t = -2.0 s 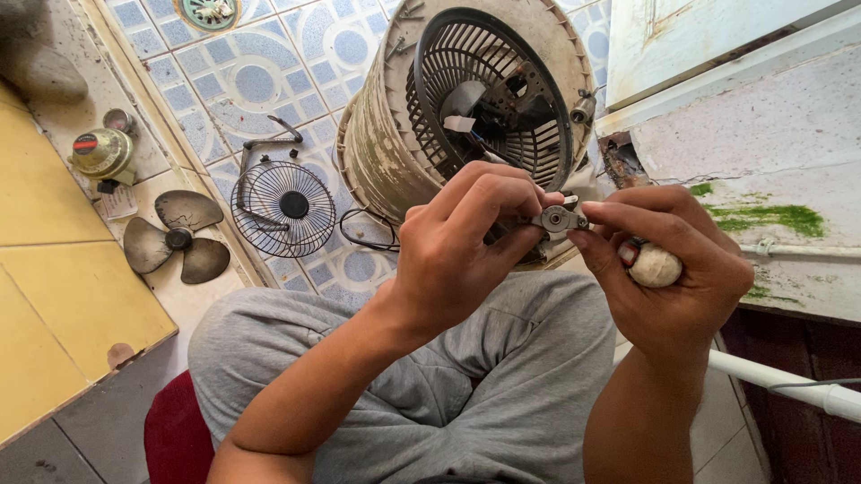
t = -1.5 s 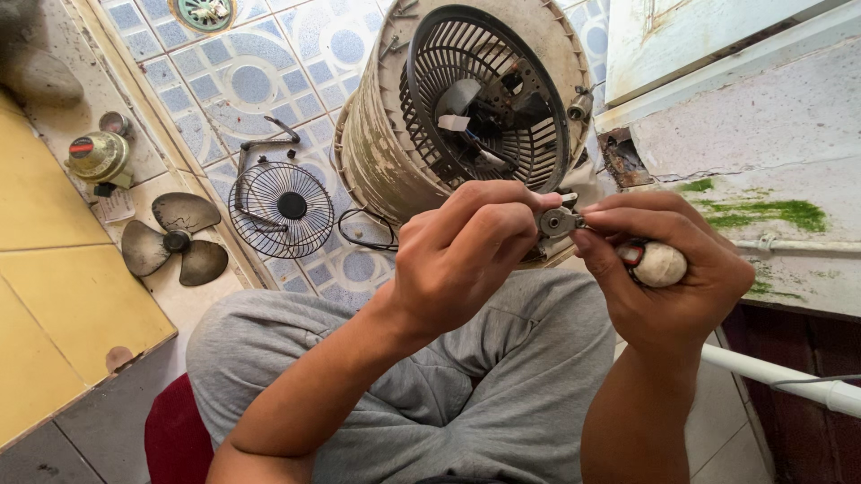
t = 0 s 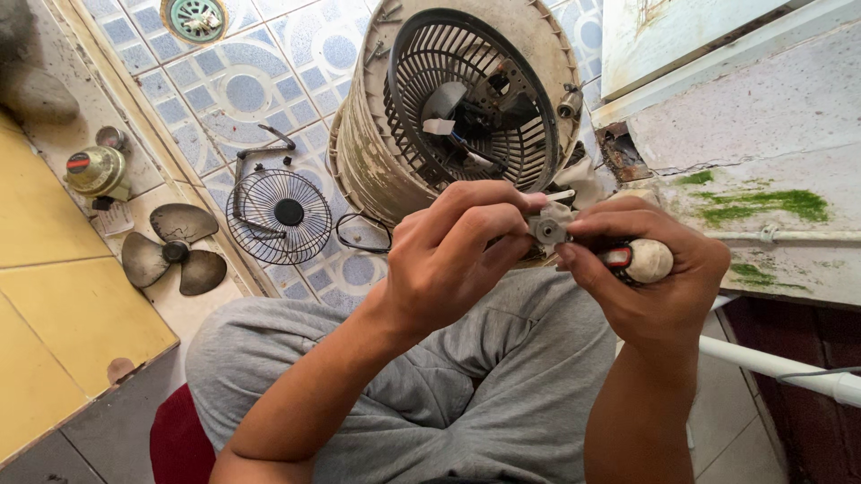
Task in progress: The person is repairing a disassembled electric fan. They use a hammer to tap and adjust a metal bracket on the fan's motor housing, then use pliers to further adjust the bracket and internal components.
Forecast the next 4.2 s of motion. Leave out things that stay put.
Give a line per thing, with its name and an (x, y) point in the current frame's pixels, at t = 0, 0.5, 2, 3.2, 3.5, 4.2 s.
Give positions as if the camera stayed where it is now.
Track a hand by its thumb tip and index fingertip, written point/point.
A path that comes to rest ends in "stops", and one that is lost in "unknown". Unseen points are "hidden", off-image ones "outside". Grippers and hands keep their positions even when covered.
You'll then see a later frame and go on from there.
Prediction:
flag-patterned screwdriver: (638, 259) (673, 240) (525, 120) (551, 126) (599, 111) (620, 159)
small metal bearing bracket: (549, 227) (614, 189) (459, 115) (470, 122) (468, 117) (441, 95)
black fan grille with motor housing: (471, 105) (471, 105) (461, 107) (465, 97) (474, 99) (476, 85)
left hand: (536, 228)/(514, 221) (433, 135)/(374, 91) (426, 126)/(432, 108) (472, 140)/(472, 105) (471, 137)/(482, 101) (449, 113)/(446, 74)
right hand: (565, 245)/(580, 232) (628, 208)/(648, 200) (489, 123)/(485, 112) (495, 130)/(497, 111) (538, 101)/(549, 93) (576, 155)/(579, 143)

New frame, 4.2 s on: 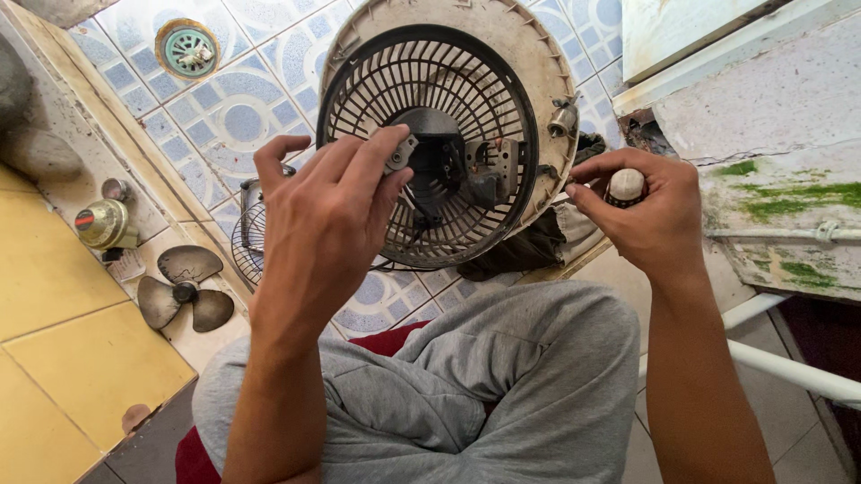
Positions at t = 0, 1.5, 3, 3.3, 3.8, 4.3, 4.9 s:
flag-patterned screwdriver: (624, 190) (658, 275) (615, 259) (582, 292) (575, 239) (621, 284) (334, 157)
small metal bearing bracket: (400, 153) hidden hidden (524, 268) (517, 227) stops
black fan grille with motor housing: (428, 148) (444, 174) stops
left hand: (411, 170)/(402, 130) (519, 320)/(514, 308) (508, 284)/(515, 267) (533, 272)/(517, 256) (497, 266)/(481, 275) (550, 319)/(520, 279) (411, 180)/(360, 185)
right hand: (574, 186)/(577, 173) (619, 242)/(615, 231) (576, 227)/(569, 233) (541, 287)/(539, 259) (530, 238)/(533, 220) (627, 236)/(608, 273) (514, 227)/(521, 216)

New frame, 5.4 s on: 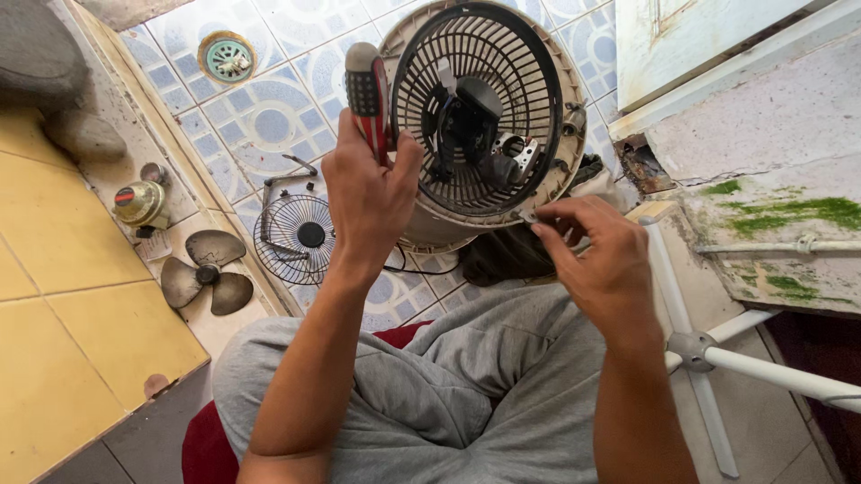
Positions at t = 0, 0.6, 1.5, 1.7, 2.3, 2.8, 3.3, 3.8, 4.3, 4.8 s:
flag-patterned screwdriver: (367, 105) (357, 98) (354, 99) (353, 98) (363, 102) (362, 104) (362, 104) (348, 103) (342, 103) (318, 87)
small metal bearing bracket: (527, 215) (485, 105) (450, 109) (450, 111) (453, 113) (453, 119) (455, 122) (454, 118) (450, 122) (447, 123)
black fan grille with motor housing: (475, 110) (473, 95) (468, 72) (465, 72) (463, 79) (464, 81) (462, 83) (457, 86) stops
left hand: (407, 130)/(391, 133) (405, 113)/(371, 122) (403, 120)/(376, 115) (404, 118)/(376, 114) (405, 121)/(382, 124) (404, 124)/(378, 126) (401, 126)/(381, 126) (384, 127)/(369, 132) (384, 131)/(367, 129) (382, 134)/(326, 105)
right hand: (538, 231)/(540, 213) (493, 133)/(489, 92) (469, 124)/(462, 98) (472, 132)/(467, 103) (469, 131)/(465, 106) (471, 133)/(465, 109) (463, 147)/(466, 118) (475, 123)/(467, 107) (453, 137)/(459, 115) (456, 140)/(458, 119)

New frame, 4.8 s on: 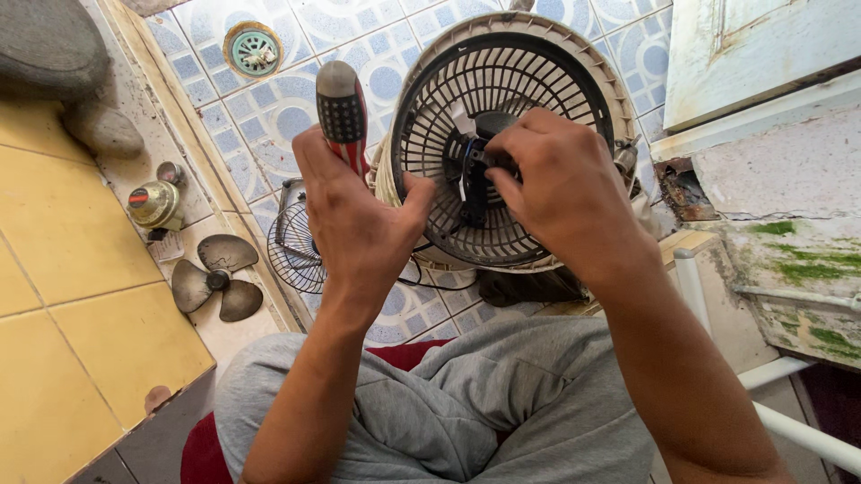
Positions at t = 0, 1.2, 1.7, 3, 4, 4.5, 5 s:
flag-patterned screwdriver: (343, 118) (400, 136) (400, 138) (382, 155) (384, 151) stops
small metal bearing bracket: (482, 157) (484, 167) (487, 169) (494, 173) (533, 149) (489, 160) (487, 159)
left hand: (409, 171)/(350, 140) (419, 190)/(390, 157) (419, 191)/(390, 151) (412, 189)/(394, 143) stops
right hand: (490, 177)/(494, 154) (493, 185)/(504, 163) (493, 188)/(506, 165) (497, 189)/(511, 163) (541, 168)/(548, 139) (500, 176)/(503, 148) (498, 174)/(501, 146)

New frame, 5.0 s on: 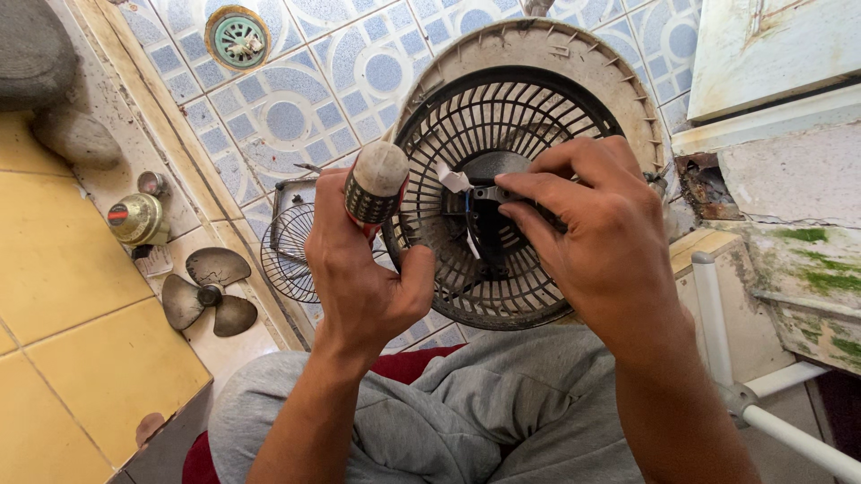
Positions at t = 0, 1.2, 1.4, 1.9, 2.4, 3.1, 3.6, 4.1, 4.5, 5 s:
flag-patterned screwdriver: (374, 188) (377, 191) (373, 189) (378, 190) (376, 176) (391, 186) (397, 188) (393, 185) (397, 186) (402, 189)
small metal bearing bracket: (490, 194) (503, 197) (503, 197) (503, 197) (503, 197) (503, 197) (503, 197) (503, 197) (503, 197) (497, 215)
black fan grille with motor housing: (504, 198) (513, 202) (509, 202) (506, 205) (499, 201) (497, 207) (496, 205) (491, 202) (489, 212) (488, 218)
metal fan motor stator: (576, 227) (576, 227) (576, 227) (576, 227) (543, 245) (504, 227) (501, 223) (519, 221) (564, 217) hidden
left hand: (408, 235)/(386, 178) (409, 237)/(388, 182) (405, 239)/(383, 179) (407, 236)/(378, 188) (401, 231)/(370, 196) (408, 236)/(373, 187) (408, 238)/(380, 177) (409, 241)/(371, 192) (411, 247)/(375, 195) (414, 249)/(378, 190)
right hand: (502, 210)/(506, 180) (654, 238)/(664, 196) (659, 240)/(685, 187) (573, 283)/(588, 202) (546, 286)/(570, 219) (490, 265)/(496, 191) (495, 261)/(493, 188) (507, 248)/(509, 179) (558, 230)/(576, 174) (496, 254)/(506, 225)

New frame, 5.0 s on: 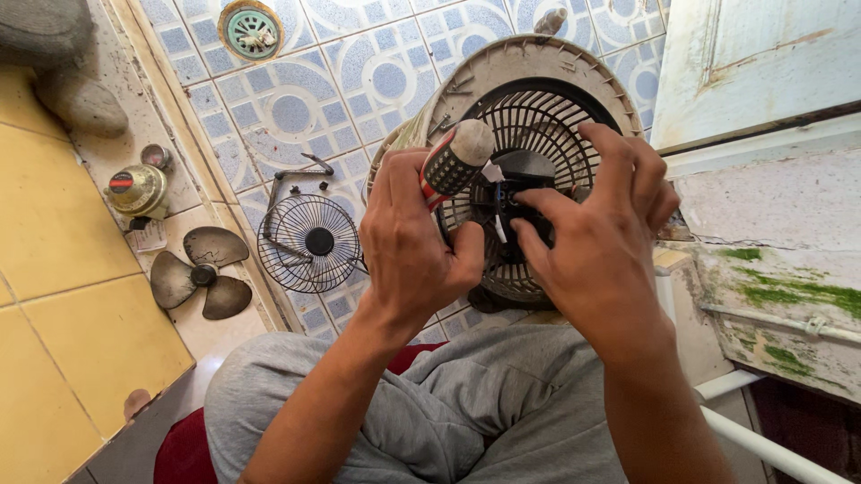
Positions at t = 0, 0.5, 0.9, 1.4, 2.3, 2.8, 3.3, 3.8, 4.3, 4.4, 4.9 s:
flag-patterned screwdriver: (453, 161) (450, 159) (451, 159) (451, 158) (452, 159) (455, 156) (457, 163) (456, 170) (463, 162) (489, 215) (525, 278)
small metal bearing bracket: (514, 200) (514, 202) (514, 197) (530, 183) (517, 191) stops
left hand: (455, 217)/(435, 159) (451, 217)/(435, 151) (454, 216)/(438, 153) (451, 216)/(435, 157) (454, 215)/(437, 157) (456, 211)/(440, 154) (457, 214)/(443, 156) (459, 209)/(451, 155) (466, 204)/(447, 167) (485, 202)/(457, 196) (499, 240)/(494, 242)
right hand: (516, 232)/(527, 207) (516, 226)/(530, 206) (515, 218)/(528, 196) (533, 202)/(547, 173) (521, 206)/(533, 186) (522, 197)/(530, 181) (521, 205)/(539, 182) (526, 202)/(545, 176) (525, 201)/(542, 178) (526, 200)/(546, 177) (526, 201)/(554, 181)

